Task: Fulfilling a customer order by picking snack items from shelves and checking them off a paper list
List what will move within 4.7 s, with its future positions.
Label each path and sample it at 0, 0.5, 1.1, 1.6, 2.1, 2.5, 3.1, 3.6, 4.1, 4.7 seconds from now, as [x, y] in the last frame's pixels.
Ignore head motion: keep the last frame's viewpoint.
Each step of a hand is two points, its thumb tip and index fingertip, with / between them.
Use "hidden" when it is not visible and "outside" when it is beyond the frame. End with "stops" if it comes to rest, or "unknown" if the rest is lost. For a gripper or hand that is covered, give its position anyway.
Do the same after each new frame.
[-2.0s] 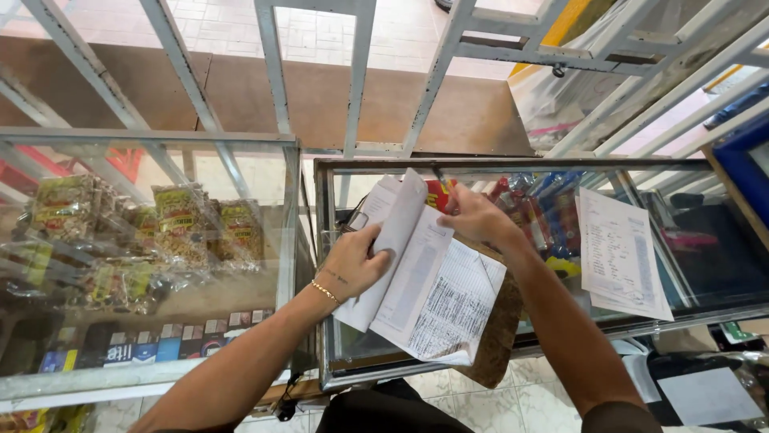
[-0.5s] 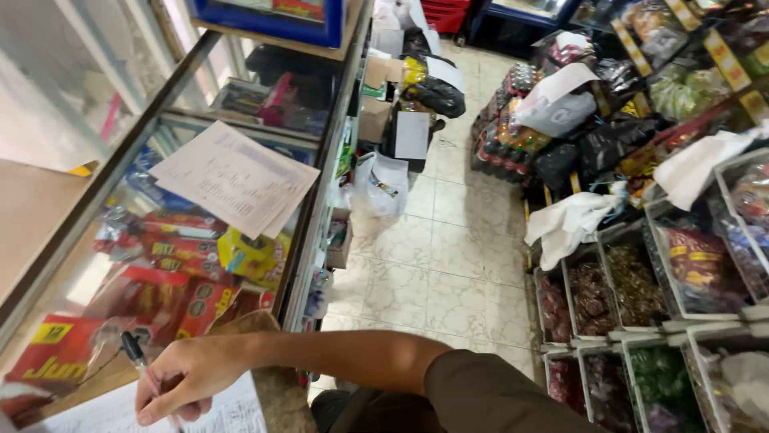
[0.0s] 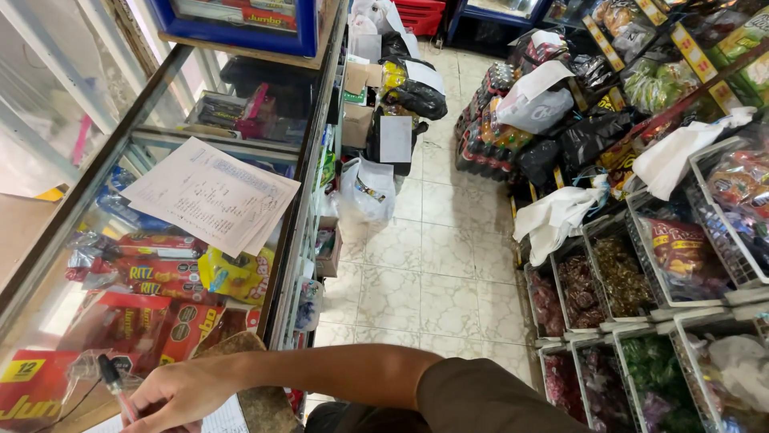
orange pen with black cap: [126, 403] [132, 409] [78, 414] [131, 366] [135, 368] [136, 365] [132, 367] [129, 370] [127, 371] [116, 374]
right hand: [134, 426]/outside outside outside [131, 411]/[130, 407] [131, 415]/[131, 412] [132, 411]/[134, 408] [126, 414]/[128, 409] [120, 416]/[123, 413] [117, 418]/[122, 414] [110, 420]/[116, 417]

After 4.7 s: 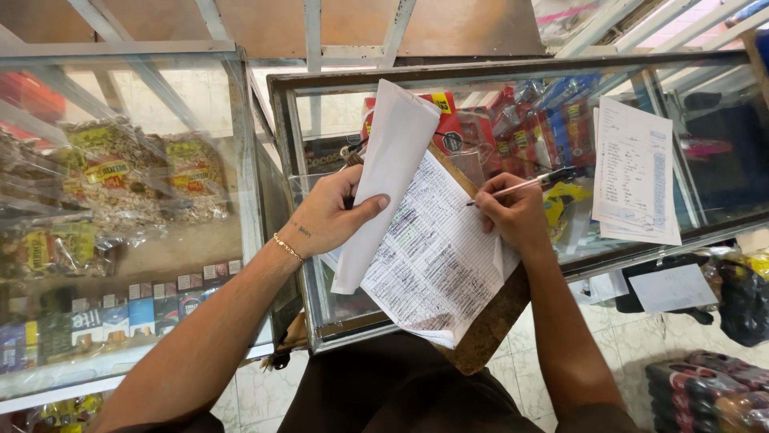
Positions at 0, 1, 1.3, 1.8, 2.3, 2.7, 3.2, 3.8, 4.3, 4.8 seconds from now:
orange pen with black cap: [519, 186] [494, 204] [495, 201] [495, 203] [497, 202] [498, 200] [501, 199] [503, 195] [505, 195] [563, 149]
left hand: [391, 198]/[380, 198] [392, 199]/[382, 200] [391, 199]/[379, 200] [392, 201]/[380, 201] [392, 197]/[382, 199] [390, 198]/[380, 197] [392, 198]/[380, 198] [390, 199]/[379, 196] [395, 201]/[378, 202] [410, 268]/[409, 242]
right hand: [478, 196]/[480, 198] [451, 219]/[455, 216] [454, 215]/[458, 214] [456, 216]/[459, 215] [456, 214]/[459, 213] [460, 212]/[463, 211] [461, 210]/[464, 211] [463, 208]/[466, 209] [464, 207]/[467, 209] [551, 171]/[539, 193]

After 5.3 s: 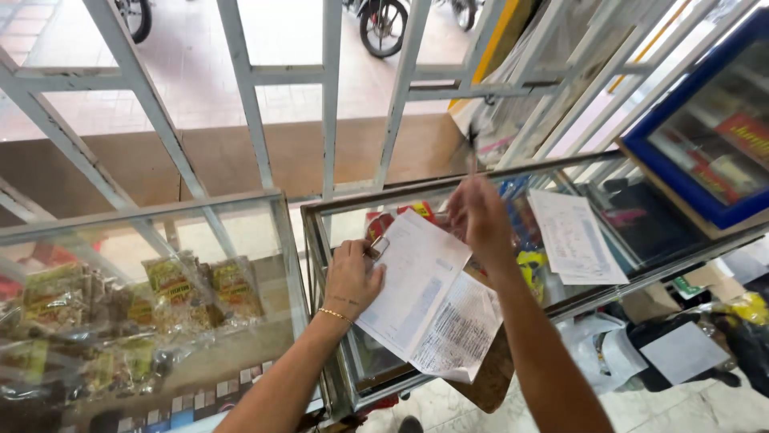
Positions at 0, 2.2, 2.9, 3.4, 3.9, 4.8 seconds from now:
wooden clipboard with papers: [427, 307] outside hidden hidden hidden hidden
orange pen with black cap: [472, 171] outside outside outside hidden hidden
left hand: [383, 269]/[370, 247] outside unknown
right hand: [472, 179]/[451, 209] outside unknown

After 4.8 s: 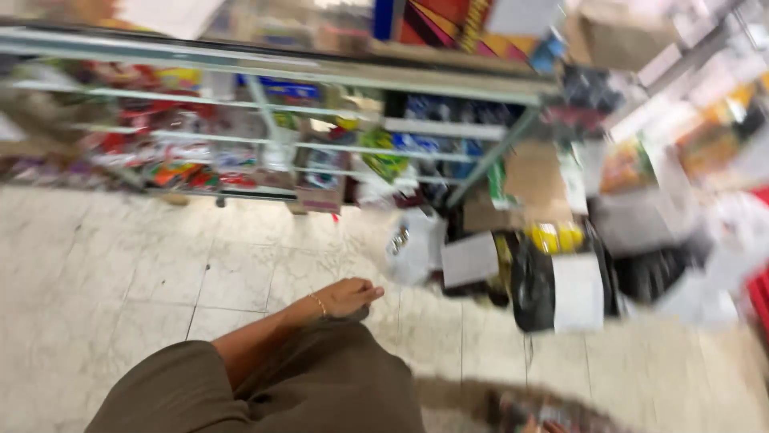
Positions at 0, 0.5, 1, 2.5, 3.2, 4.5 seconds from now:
white handwritten order sheets: [150, 14] [150, 14] outside outside outside outside
left hand: [384, 293]/[369, 305] [240, 169]/[240, 160] [194, 43]/[210, 33] outside outside outside

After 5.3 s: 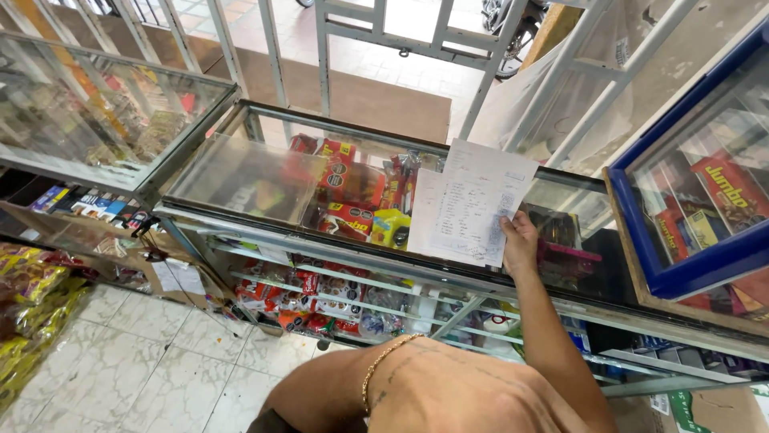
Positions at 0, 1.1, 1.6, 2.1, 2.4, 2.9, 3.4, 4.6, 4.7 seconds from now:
white handwritten order sheets: [478, 202] [473, 199] [464, 213] [458, 215] [464, 203] [462, 202] [459, 210] hidden hidden
left hand: [464, 412]/[524, 399] [424, 218]/[422, 212] [424, 225]/[425, 216] [421, 223]/[419, 204] [424, 223]/[420, 203] [422, 222]/[417, 210] [424, 224]/[423, 222] outside outside

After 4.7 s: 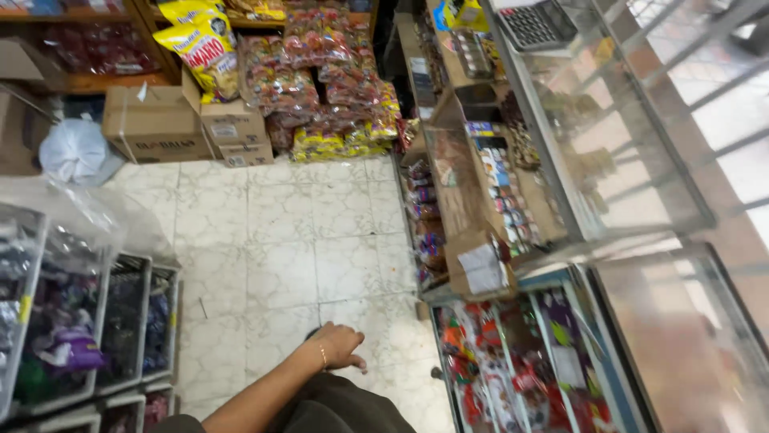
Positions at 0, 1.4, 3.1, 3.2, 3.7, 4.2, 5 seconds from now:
yellow snack multipack: [384, 111] [384, 111] hidden hidden [370, 166] [325, 297] outside
left hand: [366, 366]/[353, 346] [368, 133]/[358, 132] [359, 95]/[362, 122] [368, 91]/[375, 121] [390, 149]/[390, 172] [299, 316]/[305, 309] outside
right hand: [503, 413]/[504, 411] [390, 158]/[390, 165] unknown

